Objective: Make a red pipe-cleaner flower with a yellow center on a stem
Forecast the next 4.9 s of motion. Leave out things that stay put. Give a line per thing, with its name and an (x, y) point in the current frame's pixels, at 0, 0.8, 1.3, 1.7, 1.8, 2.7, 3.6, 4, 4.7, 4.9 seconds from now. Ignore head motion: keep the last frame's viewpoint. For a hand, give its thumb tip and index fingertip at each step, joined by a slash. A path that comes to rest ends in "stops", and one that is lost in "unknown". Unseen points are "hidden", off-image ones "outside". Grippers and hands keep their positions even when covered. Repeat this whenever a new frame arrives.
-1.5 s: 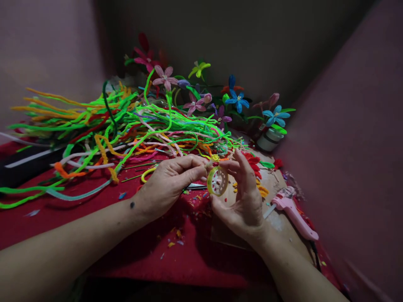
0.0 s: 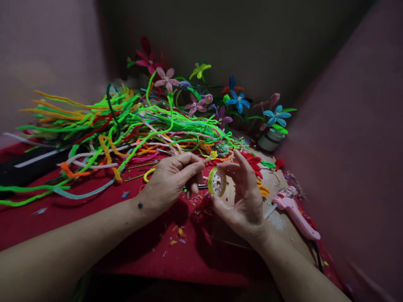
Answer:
small roll of yellowish clear tape: (217, 182) (213, 190) (215, 185) (216, 187) (217, 189) (217, 187) hidden hidden hidden hidden
wire stem with yellow flower center: (207, 160) (208, 170) (209, 168) (209, 172) (209, 173) (205, 163) (208, 169) (210, 170) (214, 175) (215, 177)
left hand: (207, 165)/(206, 174) (203, 178)/(201, 183) (207, 174)/(204, 183) (207, 180)/(205, 188) (207, 181)/(204, 188) (206, 171)/(202, 180) (210, 176)/(202, 190) (210, 175)/(207, 189) (215, 182)/(211, 197) (216, 183)/(211, 197)
right hand: (215, 195)/(235, 152) (213, 202)/(229, 152) (215, 197)/(230, 150) (214, 198)/(229, 149) (215, 199)/(228, 149) (217, 199)/(226, 152) (214, 187)/(208, 188) (220, 179)/(219, 179) (214, 180)/(215, 180) (214, 182)/(212, 177)

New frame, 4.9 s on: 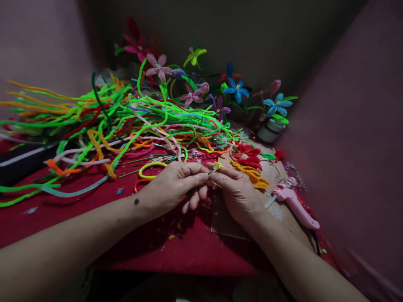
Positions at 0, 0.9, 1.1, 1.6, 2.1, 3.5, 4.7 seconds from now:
left hand: (213, 177)/(208, 191) (213, 175)/(210, 183) (208, 178)/(206, 182) (206, 175)/(210, 171) (197, 184)/(214, 167) (211, 178)/(213, 180) (212, 181)/(208, 192)
right hand: (211, 176)/(209, 171) (212, 174)/(213, 170) (212, 173)/(213, 170) (212, 171)/(212, 168) (213, 171)/(213, 168) (214, 174)/(217, 171) (212, 183)/(211, 177)

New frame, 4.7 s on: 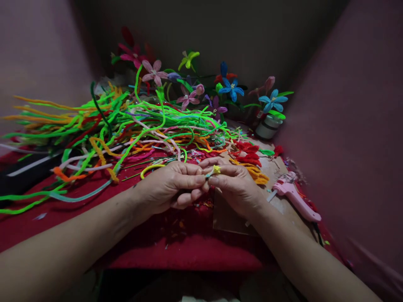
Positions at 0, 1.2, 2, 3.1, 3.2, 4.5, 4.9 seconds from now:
wire stem with yellow flower center: (210, 174) (210, 169) (210, 168) (206, 170) (204, 170) (208, 167) (211, 169)
left hand: (209, 179)/(206, 189) (208, 174)/(205, 186) (206, 175)/(206, 181) (202, 177)/(197, 188) (203, 177)/(197, 191) (207, 175)/(203, 185) (208, 178)/(207, 188)
right hand: (209, 181)/(208, 174) (211, 174)/(209, 166) (208, 174)/(208, 170) (204, 175)/(203, 175) (204, 175)/(202, 177) (207, 171)/(206, 166) (210, 172)/(209, 170)

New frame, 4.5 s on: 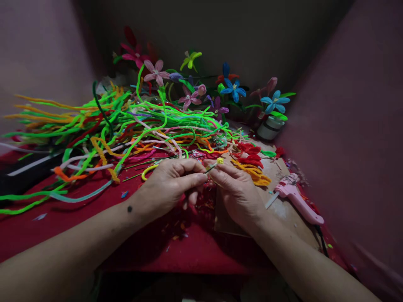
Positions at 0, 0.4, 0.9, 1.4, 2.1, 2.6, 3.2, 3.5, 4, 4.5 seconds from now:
left hand: (210, 177)/(206, 187) (211, 179)/(210, 190) (210, 176)/(204, 187) (213, 180)/(207, 193) (214, 177)/(209, 195) (214, 179)/(209, 194) (213, 179)/(208, 195) (213, 184)/(209, 196) (211, 179)/(207, 192) (208, 178)/(206, 189)
right hand: (210, 172)/(209, 167) (213, 173)/(212, 171) (211, 174)/(206, 174) (211, 172)/(210, 172) (213, 171)/(211, 168) (212, 177)/(208, 171) (211, 176)/(207, 181) (213, 175)/(208, 173) (213, 177)/(209, 181) (210, 175)/(202, 173)

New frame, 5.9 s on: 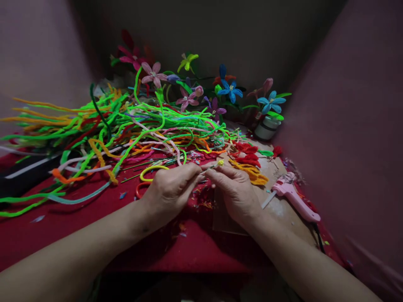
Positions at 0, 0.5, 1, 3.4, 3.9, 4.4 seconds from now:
small roll of yellowish clear tape: hidden hidden (216, 185) (229, 179) stops
wire stem with yellow flower center: (211, 168) (204, 167) (207, 172) (214, 180) stops
scissors with red and yellow handles: (150, 176) (150, 176) (150, 176) hidden hidden (198, 207)
left hand: (208, 180)/(205, 182) (202, 175)/(202, 177) (204, 179)/(208, 189) unknown
right hand: (208, 172)/(203, 171) (210, 170)/(203, 173) (209, 172)/(205, 169) (223, 159)/(219, 168) (225, 158)/(222, 169) (225, 158)/(223, 168)

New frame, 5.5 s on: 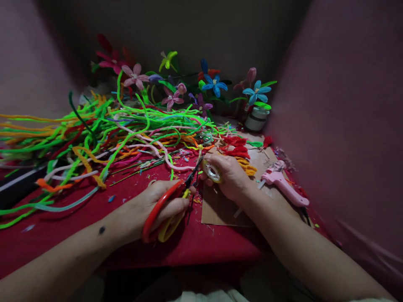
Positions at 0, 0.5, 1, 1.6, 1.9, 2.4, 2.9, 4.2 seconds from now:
wire stem with yellow flower center: (198, 174) (197, 176) (197, 177) (197, 168) (198, 166) (198, 164) (192, 158) hidden
scissors with red and yellow handles: hidden (176, 194) (154, 171) (147, 171) stops
right hand: (205, 157)/(206, 164) (208, 162)/(205, 165) (208, 163)/(202, 164) (203, 155)/(202, 164) (202, 163)/(202, 166) (200, 161)/(200, 166) (199, 161)/(198, 162) (192, 193)/(210, 145)

